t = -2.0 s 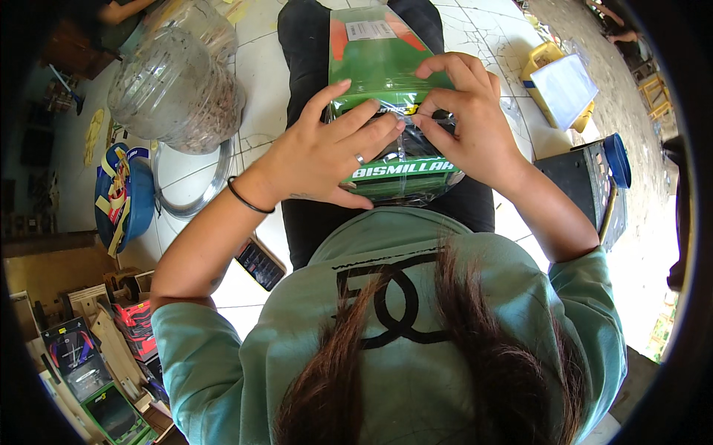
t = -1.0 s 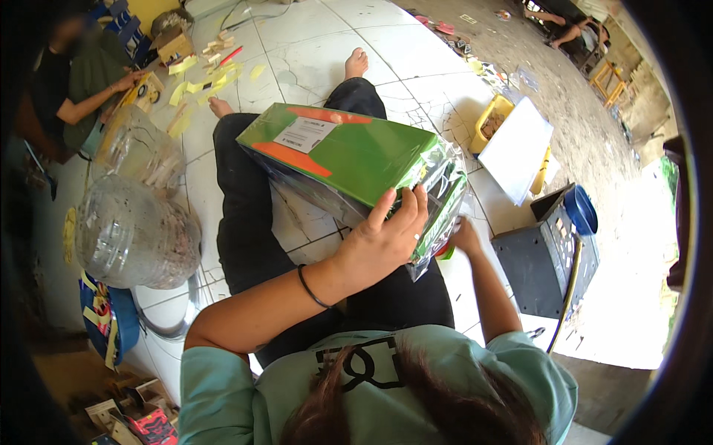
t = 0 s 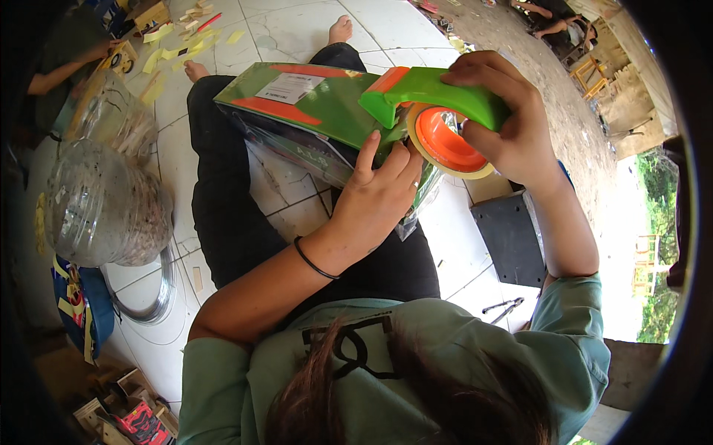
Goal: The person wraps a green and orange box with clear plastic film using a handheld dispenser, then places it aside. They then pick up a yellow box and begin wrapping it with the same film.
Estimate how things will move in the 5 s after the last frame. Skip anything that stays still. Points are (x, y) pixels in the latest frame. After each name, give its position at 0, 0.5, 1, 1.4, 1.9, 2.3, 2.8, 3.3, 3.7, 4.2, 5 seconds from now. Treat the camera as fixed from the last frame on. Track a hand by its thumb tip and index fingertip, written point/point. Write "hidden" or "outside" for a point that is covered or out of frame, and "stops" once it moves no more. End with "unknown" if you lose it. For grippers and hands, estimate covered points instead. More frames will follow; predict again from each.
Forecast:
green and orange toy bus box in clear wrap: (323, 120) (323, 119) (333, 120) (356, 128) (368, 133) (381, 140) (379, 126) (368, 123) (371, 124) (372, 130) (344, 124)
green and orange tape dispenser: (448, 125) (449, 125) (476, 161) (491, 194) (487, 223) (502, 226) (481, 240) (463, 230) (447, 224) (456, 223) (472, 218)
left hand: (396, 200)/(408, 156) (402, 182)/(406, 160) (400, 209)/(419, 166) (391, 211)/(409, 163) (387, 213)/(400, 161) (389, 221)/(406, 176) (388, 241)/(423, 176) (383, 247)/(411, 186) (443, 284)/(459, 220) (378, 190)/(384, 106) (319, 160)/(395, 84)
right hand: (481, 127)/(455, 86) (479, 121)/(451, 89) (492, 175)/(477, 134) (499, 220)/(497, 184) (488, 250)/(488, 223) (486, 247)/(477, 215) (470, 243)/(462, 227) (452, 228)/(454, 210) (447, 230)/(448, 216) (444, 202)/(451, 190) (428, 163)/(401, 156)

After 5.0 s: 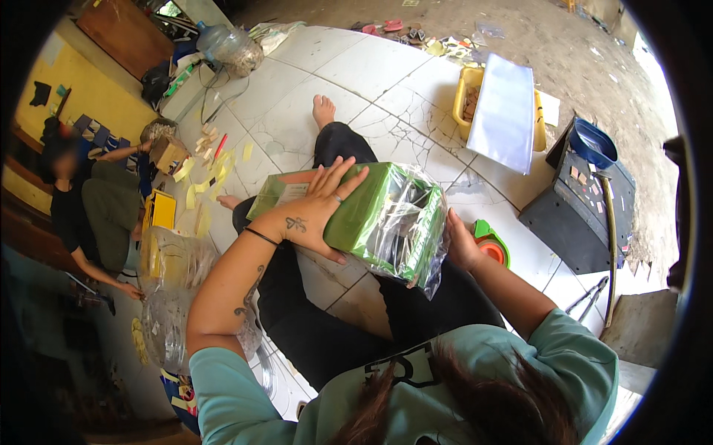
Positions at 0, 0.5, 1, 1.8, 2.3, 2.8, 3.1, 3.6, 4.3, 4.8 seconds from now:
green and orange toy bus box in clear wrap: (356, 211) (371, 215) (288, 223) (274, 235) (273, 226) (288, 216) (301, 201) (327, 197) (335, 191) outside
left hand: (338, 262)/(367, 168) (317, 283)/(308, 159) (223, 328)/(207, 235) (226, 306)/(216, 242) (229, 302)/(223, 243) (240, 289)/(239, 237) (241, 284)/(245, 231) (274, 299)/(262, 223) (311, 342)/(193, 235) outside
right hand: (448, 207)/(425, 208) (462, 169)/(425, 165) (448, 315)/(422, 140) (355, 313)/(342, 296) (403, 318)/(360, 284) (370, 315)/(345, 266) (440, 252)/(385, 230) (400, 270)/(398, 193) (455, 130)/(426, 91) (313, 421)/(283, 410)

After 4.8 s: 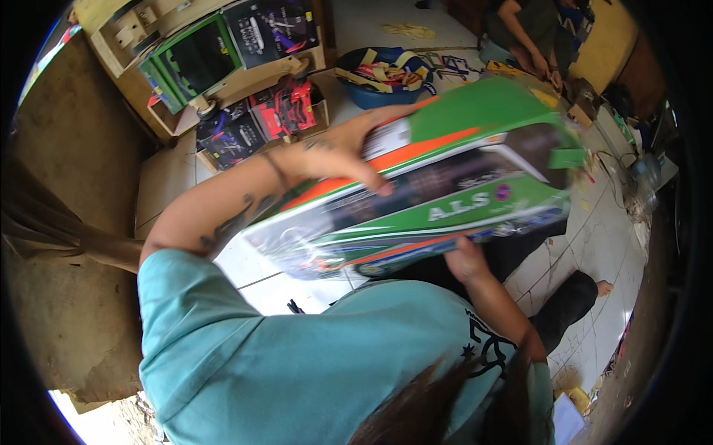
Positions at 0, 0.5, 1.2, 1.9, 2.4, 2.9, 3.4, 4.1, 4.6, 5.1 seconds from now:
green and orange toy bus box in clear wrap: (423, 189) (242, 273) (205, 298) (228, 293) (239, 294) (279, 278) (266, 276) (266, 271) (260, 265) (215, 263)
left hand: (388, 198)/(422, 113) (218, 266)/(203, 238) (169, 295)/(179, 294) (191, 274)/(198, 274) (202, 281)/(227, 286) (245, 265)/(253, 259) (269, 247)/(233, 212) (284, 259)/(234, 230) (275, 300)/(291, 271) (225, 235)/(210, 228)
right hand: (454, 245)/(452, 208) (422, 241)/(411, 228) (418, 254)/(404, 237) (423, 254)/(407, 239) (424, 253)/(409, 238) (424, 257)/(410, 239) (427, 257)/(412, 239) stops

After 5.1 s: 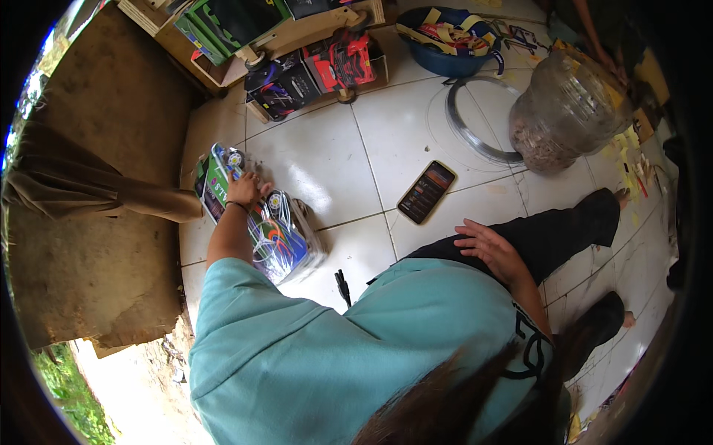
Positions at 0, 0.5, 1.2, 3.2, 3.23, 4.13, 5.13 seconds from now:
green and orange toy bus box in clear wrap: (258, 214) (255, 215) (275, 153) (307, 159) stops
left hand: (271, 186)/(257, 178) (237, 235)/(248, 229) (295, 152)/(256, 161) (428, 215)/(399, 166) (429, 215)/(401, 166) (441, 184)/(434, 137) (558, 270)/(568, 255)
right hand: (479, 242)/(463, 220) (480, 240)/(463, 219) (481, 238)/(468, 218) (530, 267)/(523, 236) (537, 274)/(532, 243) (565, 310)/(572, 295) (568, 257)/(585, 243)

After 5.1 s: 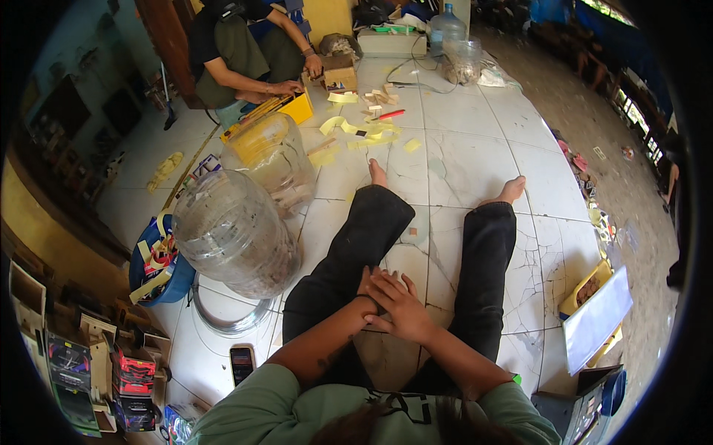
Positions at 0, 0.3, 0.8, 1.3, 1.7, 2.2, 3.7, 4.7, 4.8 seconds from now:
stack of folded plastic sheets: (597, 317) (597, 317) (597, 317) (598, 316) (591, 317) (610, 326) (539, 313) stops
left hand: (399, 298)/(394, 275) (391, 301)/(385, 284) (368, 301)/(368, 282) (370, 301)/(368, 281) (369, 306)/(367, 287) (372, 305)/(371, 284) (374, 311)/(375, 291) stops
right hand: (364, 324)/(365, 292) (357, 337)/(355, 310) (406, 335)/(415, 318) (581, 330)/(599, 336) (590, 328)/(593, 338) (628, 302)/(636, 287) (517, 333)/(529, 323) (532, 332)/(533, 329) (538, 329)/(540, 327)

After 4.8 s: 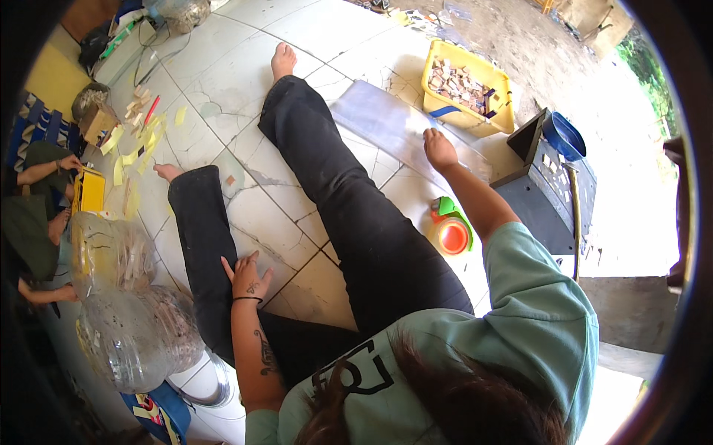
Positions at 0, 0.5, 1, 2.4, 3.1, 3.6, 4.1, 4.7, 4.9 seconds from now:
single clear plastic film sheet: (408, 133) (408, 137) (409, 137) hidden (261, 271) (267, 256) (274, 268) (265, 263) (271, 264)
left hand: (272, 269)/(256, 252) (276, 268)/(256, 250) (276, 271)/(256, 250) (296, 258)/(283, 226) (221, 345)/(219, 334) (224, 373)/(222, 366) (222, 328)/(183, 317) (255, 287)/(233, 271) (254, 288)/(232, 271)
right hand: (426, 143)/(427, 139) (424, 129)/(433, 132) (426, 119)/(435, 125) unknown

